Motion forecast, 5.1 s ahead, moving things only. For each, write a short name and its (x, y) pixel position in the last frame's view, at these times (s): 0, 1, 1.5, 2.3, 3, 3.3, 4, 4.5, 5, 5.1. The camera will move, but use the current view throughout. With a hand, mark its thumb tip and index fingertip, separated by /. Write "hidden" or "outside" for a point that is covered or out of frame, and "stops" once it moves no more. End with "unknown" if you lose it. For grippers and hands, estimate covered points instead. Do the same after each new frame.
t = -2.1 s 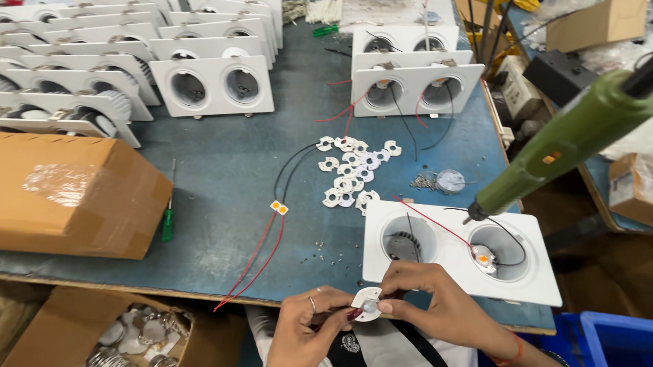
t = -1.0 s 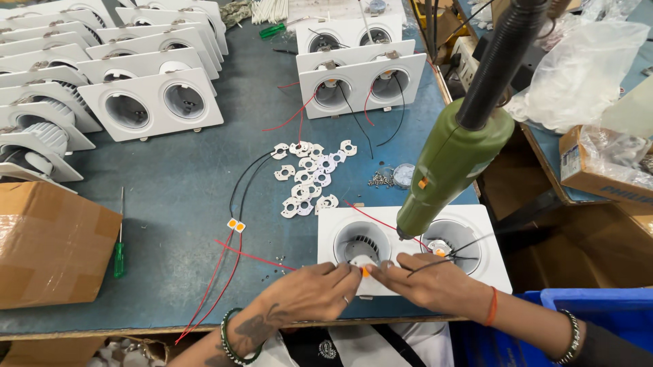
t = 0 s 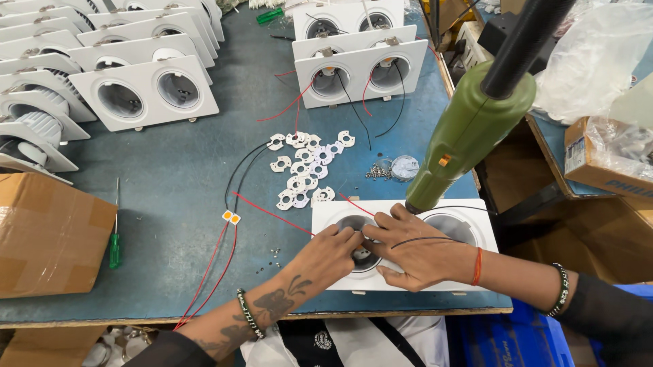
left hand: (336, 262)/(338, 259) (347, 267)/(352, 259) (360, 291)/(359, 257) (365, 296)/(355, 261) (368, 295)/(355, 260) (366, 292)/(355, 259) (367, 294)/(358, 260) (366, 295)/(356, 262) (362, 295)/(360, 262) (359, 299)/(356, 264)
right hand: (383, 274)/(374, 247) (387, 265)/(382, 253) (384, 264)/(381, 251) (399, 264)/(379, 242) (409, 265)/(384, 244) (409, 264)/(385, 243) (429, 270)/(399, 250) (604, 200)/(589, 192) (472, 179)/(471, 155) (454, 203)/(446, 185)

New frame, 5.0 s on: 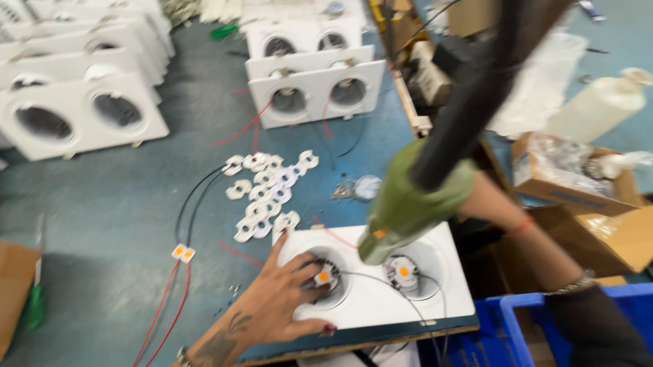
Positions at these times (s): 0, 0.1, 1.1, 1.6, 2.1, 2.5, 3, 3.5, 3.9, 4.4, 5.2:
wired LED chip in white round holder: (322, 277) (323, 278) (306, 287) (308, 289) (321, 279) (325, 277) stops
green hanging electric screwdriver: (410, 204) (410, 204) (410, 204) (410, 204) (410, 204) (410, 204) (410, 204) (414, 203) (449, 226) (428, 288) (350, 306)
left hand: (330, 332)/(327, 293) (328, 335)/(324, 295) (301, 280)/(302, 257) (306, 284)/(305, 256) (323, 333)/(322, 293) (334, 330)/(331, 290) (336, 330)/(329, 291) (334, 327)/(327, 294) (334, 325)/(326, 292) (332, 323)/(328, 288) (334, 319)/(329, 287)
right hand: (434, 197)/(431, 173) (418, 220)/(409, 202) (401, 214)/(391, 197) (407, 197)/(402, 193) (403, 180)/(402, 175) (463, 195)/(457, 182) (395, 249)/(386, 235) (374, 261)/(365, 252) (381, 288)/(374, 278) (373, 342)/(367, 336) (355, 330)/(346, 304)

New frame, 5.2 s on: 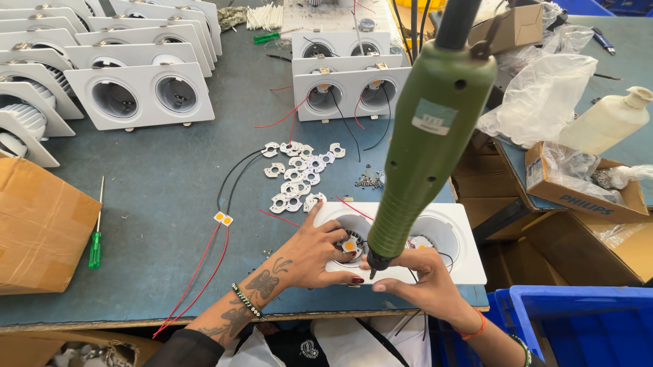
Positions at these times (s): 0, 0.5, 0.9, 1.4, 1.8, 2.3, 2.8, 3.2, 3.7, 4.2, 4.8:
green hanging electric screwdriver: (423, 153) (390, 135) (411, 147) (410, 153) (407, 163) (409, 171) (394, 189) (395, 190) (383, 204) (441, 181) (481, 152)
left hand: (357, 283)/(351, 259) (356, 283)/(352, 261) (356, 284)/(352, 260) (358, 286)/(353, 260) (359, 287)/(354, 260) (360, 288)/(354, 260) (359, 289)/(353, 261) (361, 289)/(353, 259) (360, 291)/(351, 262) (361, 288)/(355, 258) (259, 257)/(262, 241)
right hand: (378, 288)/(370, 266) (377, 227)/(351, 202) (398, 180)/(391, 127) (436, 189)/(408, 132) (410, 209)/(408, 155) (409, 216)/(401, 175) (391, 220)/(384, 185) (388, 221)/(384, 186) (376, 237)/(370, 200) (445, 215)/(421, 176) (509, 182)/(465, 144)

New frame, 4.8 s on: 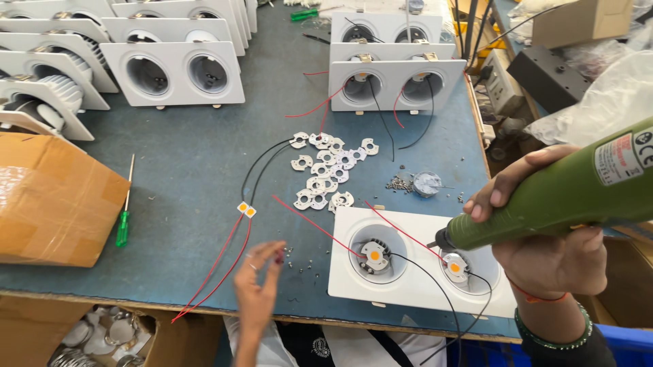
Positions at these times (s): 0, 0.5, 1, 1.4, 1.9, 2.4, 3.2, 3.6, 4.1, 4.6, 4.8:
green hanging electric screwdriver: (561, 194) (510, 110) (510, 110) (510, 110) (510, 110) (510, 110) (510, 110) (510, 110) (528, 196) (522, 157) (533, 135)
left hand: (279, 255)/(282, 240) (341, 256)/(340, 227) (343, 256)/(344, 229) (345, 257)/(345, 229) (347, 261)/(346, 231) (347, 262)/(345, 234) (346, 263)/(344, 235) (347, 264)/(344, 236) (300, 261)/(297, 242) (293, 246)/(289, 245) (291, 238)/(288, 238)
right hand: (593, 236)/(532, 171) (449, 237)/(465, 207) (376, 253)/(381, 246) (373, 251)/(384, 248) (372, 256)/(385, 253) (373, 258)/(387, 256) (374, 259)/(384, 254) (391, 269)/(391, 254) (491, 207)/(511, 168) (514, 178)/(496, 127) (502, 176)/(478, 122)

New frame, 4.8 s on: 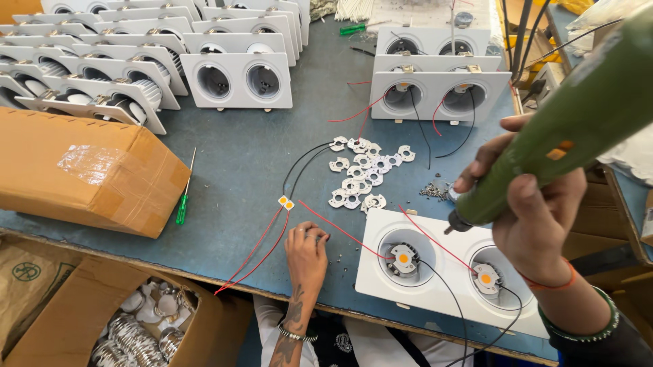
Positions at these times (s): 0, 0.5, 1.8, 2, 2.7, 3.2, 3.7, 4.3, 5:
green hanging electric screwdriver: (551, 138) (492, 177) (512, 191) (511, 191) (512, 197) (460, 208) (449, 210) (452, 227) (534, 147)
left hand: (324, 235)/(321, 234) (372, 281)/(356, 271) (396, 281)/(384, 264) (394, 272)/(388, 260) (398, 272)/(391, 256) (376, 267)/(367, 244) (379, 270)/(337, 244) (375, 266)/(376, 250) (385, 263)/(369, 240)
right hand: (526, 178)/(509, 129) (495, 239)/(426, 194) (546, 237)/(450, 205) (537, 246)/(444, 209) (533, 247)/(443, 212) (464, 239)/(426, 210) (444, 240)/(416, 211) (441, 254)/(415, 223) (513, 189)/(490, 146)

